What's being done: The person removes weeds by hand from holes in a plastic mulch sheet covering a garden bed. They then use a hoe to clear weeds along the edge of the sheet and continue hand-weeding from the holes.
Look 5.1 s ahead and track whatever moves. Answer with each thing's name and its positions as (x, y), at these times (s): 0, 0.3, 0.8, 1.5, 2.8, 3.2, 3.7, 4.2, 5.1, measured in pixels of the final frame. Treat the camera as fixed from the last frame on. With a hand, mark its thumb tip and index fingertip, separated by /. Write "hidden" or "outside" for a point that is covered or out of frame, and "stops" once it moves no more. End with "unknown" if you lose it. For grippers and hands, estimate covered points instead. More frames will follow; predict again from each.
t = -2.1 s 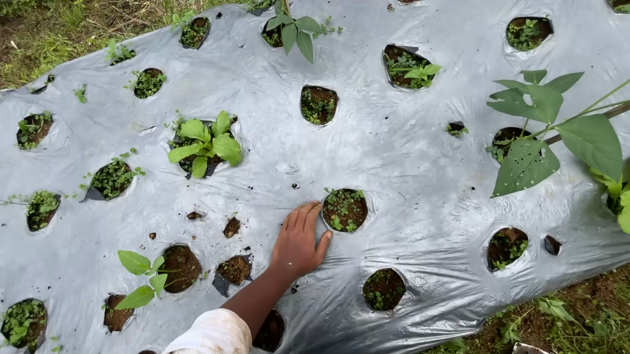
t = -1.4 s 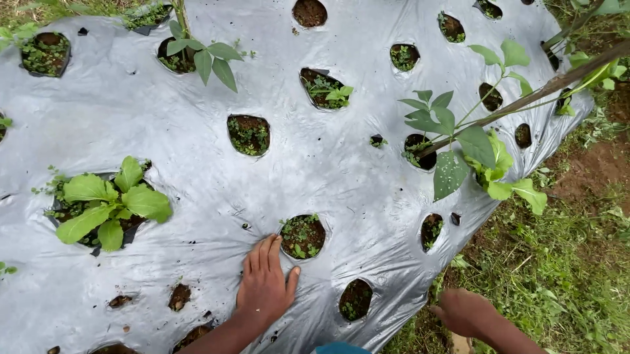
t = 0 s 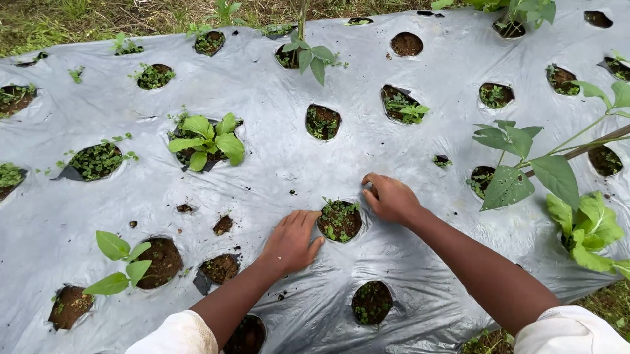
bunch of tiny green weeds: (338, 218) (338, 218) (338, 218) (338, 218) (338, 218) (338, 218) (338, 218) (329, 212) (351, 212)
left hand: (322, 238)/(319, 214) (321, 225)/(319, 205) (313, 226)/(315, 211) (321, 229)/(321, 214) (331, 223)/(330, 224) (320, 213)/(324, 212) (314, 213)/(314, 209) (321, 219)/(317, 209) (331, 224)/(333, 218)
right hand: (368, 193)/(366, 185) (367, 204)/(366, 190) (368, 209)/(364, 200) (357, 216)/(352, 202) (357, 205)/(359, 208) (362, 195)/(363, 198) (364, 207)/(357, 209) (332, 217)/(340, 210) (365, 211)/(357, 215)

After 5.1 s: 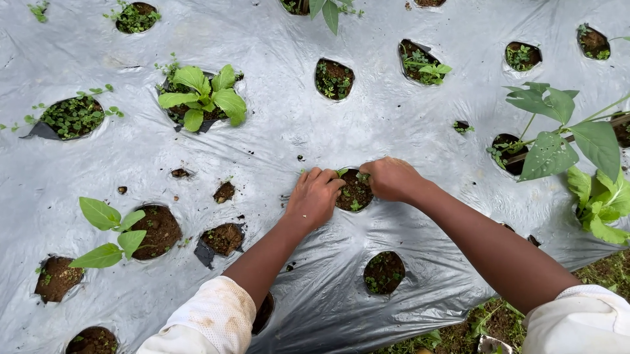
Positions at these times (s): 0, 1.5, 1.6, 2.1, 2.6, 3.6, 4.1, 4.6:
bunch of tiny green weeds: (360, 178) (351, 200) (353, 201) (372, 166) (364, 174) (347, 175) (391, 179) (481, 243)
left hand: (338, 191)/(341, 184) (335, 183)/(336, 180) (335, 183)/(336, 180) (334, 181)/(338, 170) (358, 175)/(355, 174) (346, 180)/(349, 176) (395, 196)/(389, 184) (467, 274)/(468, 258)
right hand: (375, 178)/(365, 182) (353, 212)/(354, 201) (353, 212)/(355, 203) (369, 172)/(366, 178) (355, 172)/(346, 179) (349, 180)/(341, 176) (391, 178)/(388, 187) (476, 253)/(486, 255)

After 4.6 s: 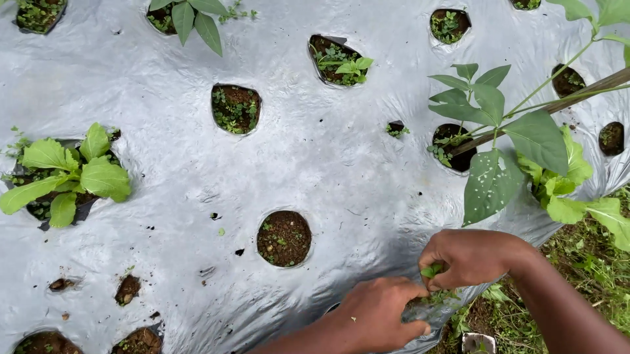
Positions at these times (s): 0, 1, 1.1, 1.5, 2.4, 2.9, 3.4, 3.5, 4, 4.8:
small weed clump with soil: (442, 151) (442, 151) (442, 151) (442, 148) (443, 143) (323, 116) (316, 109) (322, 118) (330, 135) (330, 135)
broad-leaved weed bunch: (353, 68) (353, 68) (353, 68) (353, 68) (353, 68) (353, 68) (353, 68) (353, 68) (353, 68) (343, 82)
left hand: (423, 325)/(425, 293) (374, 168)/(363, 144) (372, 168)/(362, 144) (370, 170)/(361, 144) (367, 166)/(358, 141) (360, 178)/(346, 158) (327, 197)/(329, 174) (336, 187)/(336, 168) (362, 175)/(356, 156) (366, 191)/(346, 139)
right hand: (432, 286)/(442, 289) (423, 159)/(441, 176) (426, 164)/(441, 178) (435, 170)/(442, 167) (444, 150)/(443, 147) (321, 101)/(345, 110) (327, 90)/(319, 103) (330, 99)/(337, 117) (355, 105)/(359, 114) (345, 98)/(353, 93)

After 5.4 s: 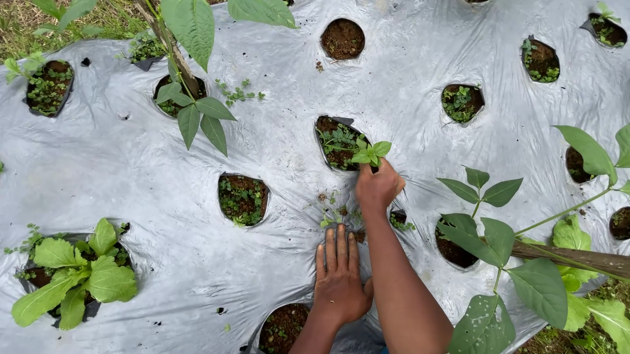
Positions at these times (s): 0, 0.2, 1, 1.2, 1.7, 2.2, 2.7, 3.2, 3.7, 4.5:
broad-leaved weed bunch: (371, 153) (387, 153) (371, 138) (375, 136) (363, 135) (348, 136) (344, 134) (363, 141) (332, 156) (342, 145)
right hand: (367, 160)/(368, 166) (378, 153)/(377, 153) (365, 145)/(367, 157) (367, 148)/(366, 157) (360, 145)/(360, 153) (346, 139)/(350, 142) (339, 140)/(353, 135) (351, 143)/(356, 138) (331, 156)/(324, 150) (339, 146)/(333, 140)

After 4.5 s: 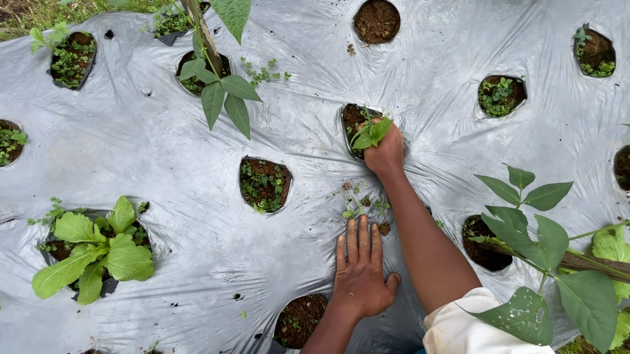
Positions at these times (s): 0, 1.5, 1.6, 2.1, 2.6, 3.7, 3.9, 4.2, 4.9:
broad-leaved weed bunch: (371, 134) (390, 149) (404, 144) (393, 133) (379, 129) (418, 170) (389, 161) (402, 156) (392, 157)
right hand: (366, 136)/(360, 129) (383, 154)/(379, 140) (400, 150)/(397, 132) (399, 142)/(392, 136) (387, 140)/(389, 119) (408, 156)/(407, 155) (390, 168)/(395, 154) (406, 169)/(403, 157) (386, 163)/(392, 158)

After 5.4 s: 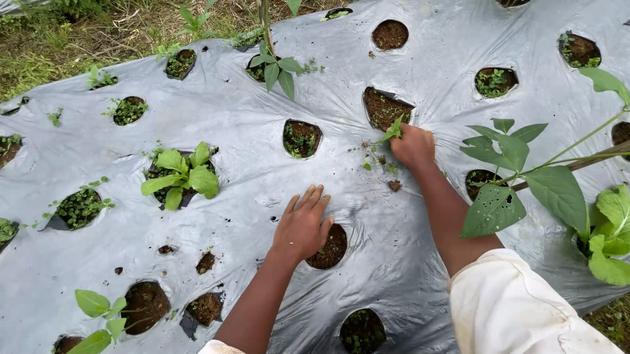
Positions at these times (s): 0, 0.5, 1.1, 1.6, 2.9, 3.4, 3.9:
broad-leaved weed bunch: (392, 131) (365, 167) (396, 296) hidden hidden hidden hidden
left hand: (333, 220)/(330, 199) (283, 227)/(271, 202) (281, 218)/(273, 196) (288, 221)/(275, 195) (285, 192)/(256, 173) stops
right hand: (394, 141)/(399, 141) (379, 176)/(375, 160) (399, 311)/(400, 317) (326, 242)/(321, 235) (295, 152)/(296, 154) (311, 134)/(313, 137) (306, 160)/(304, 158)

